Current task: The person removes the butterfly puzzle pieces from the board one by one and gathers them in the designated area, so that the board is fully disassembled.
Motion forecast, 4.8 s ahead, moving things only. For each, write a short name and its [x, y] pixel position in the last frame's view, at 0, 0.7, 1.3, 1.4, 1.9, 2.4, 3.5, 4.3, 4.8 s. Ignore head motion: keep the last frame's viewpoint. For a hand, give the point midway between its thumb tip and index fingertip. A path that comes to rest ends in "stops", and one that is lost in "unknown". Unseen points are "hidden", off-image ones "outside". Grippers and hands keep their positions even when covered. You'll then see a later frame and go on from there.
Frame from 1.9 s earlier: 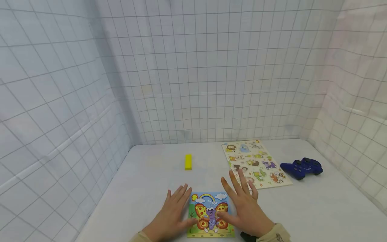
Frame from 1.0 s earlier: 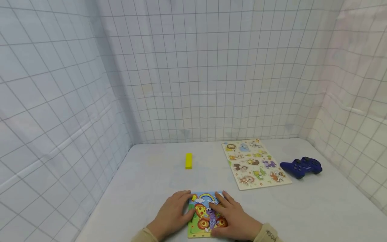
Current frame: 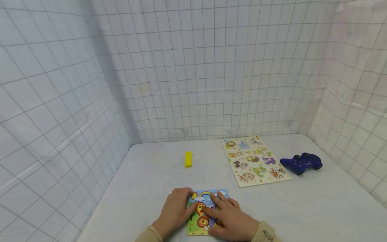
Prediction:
sun puzzle piece: [197, 197] [196, 196] [196, 194] [193, 191] [153, 197] [147, 199] hidden [147, 201] [147, 201]
left hand: [190, 199] [190, 196] [188, 192] [184, 189] [145, 192] [141, 196] [161, 187] [196, 198] [196, 196]

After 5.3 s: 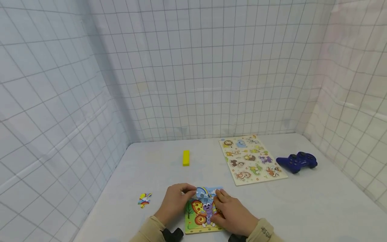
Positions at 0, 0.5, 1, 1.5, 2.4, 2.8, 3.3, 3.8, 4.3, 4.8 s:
rainbow puzzle piece: [203, 193] [166, 190] [161, 197] [159, 198] stops
left hand: [190, 191] [155, 189] [149, 196] [147, 197] [146, 192] [188, 188] [202, 194] [204, 195] [205, 197] [207, 196]

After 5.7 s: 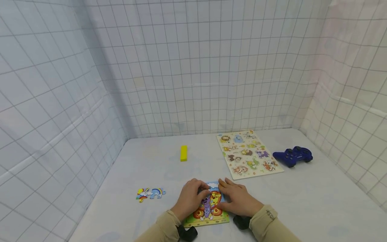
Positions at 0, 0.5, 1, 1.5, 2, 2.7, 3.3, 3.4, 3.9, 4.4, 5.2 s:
cloud puzzle piece: [213, 186] [171, 182] [170, 191] stops
tree and wing puzzle piece: [193, 201] [193, 201] [193, 201] [193, 201] [193, 201] [193, 201] [194, 200] [194, 200] [194, 200] [191, 199] [140, 209]
left hand: [204, 190] [163, 183] [161, 192] [163, 194] [163, 192] [188, 204] [187, 200] [187, 200] [187, 199] [180, 192] [132, 204]

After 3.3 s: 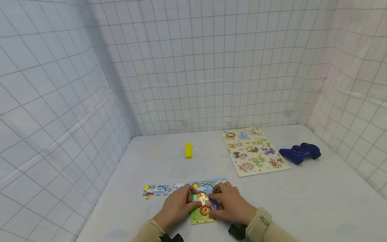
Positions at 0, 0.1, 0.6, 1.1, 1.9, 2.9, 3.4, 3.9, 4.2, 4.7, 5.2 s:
tree and wing puzzle piece: [200, 198] [200, 198] [200, 198] [198, 197] [147, 207] stops
left hand: [193, 198] [193, 198] [193, 197] [186, 190] [138, 202] [154, 192] [201, 195] [201, 195] [201, 195] [200, 195] [202, 192]
right hand: [201, 205] [201, 205] [201, 205] [201, 205] [201, 205] [202, 204] [203, 202] [211, 205] stops

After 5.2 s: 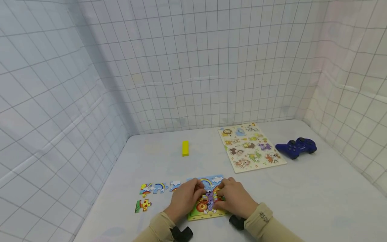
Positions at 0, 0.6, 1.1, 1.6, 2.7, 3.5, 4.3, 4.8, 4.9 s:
butterfly face puzzle piece: [209, 194] [209, 193] [203, 186] [179, 190] [158, 205] hidden [156, 207] stops
left hand: [199, 189] [198, 188] [194, 182] [169, 185] [150, 200] unknown
right hand: [208, 202] [208, 203] [208, 203] [208, 203] [208, 203] [208, 204] [213, 182] [214, 189] [214, 189]

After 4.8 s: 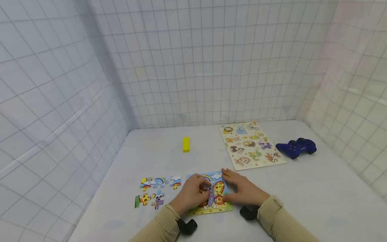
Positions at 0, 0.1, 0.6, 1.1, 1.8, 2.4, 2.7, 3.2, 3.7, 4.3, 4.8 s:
yellow spotted wing puzzle piece: [219, 188] [219, 188] [219, 188] [220, 188] [216, 181] [179, 182] [177, 193] [174, 196] [175, 197] hidden hidden
left hand: [204, 190] [205, 190] [206, 190] [207, 187] [203, 182] [169, 183] [165, 193] [163, 195] [162, 197] [186, 204] [196, 206]

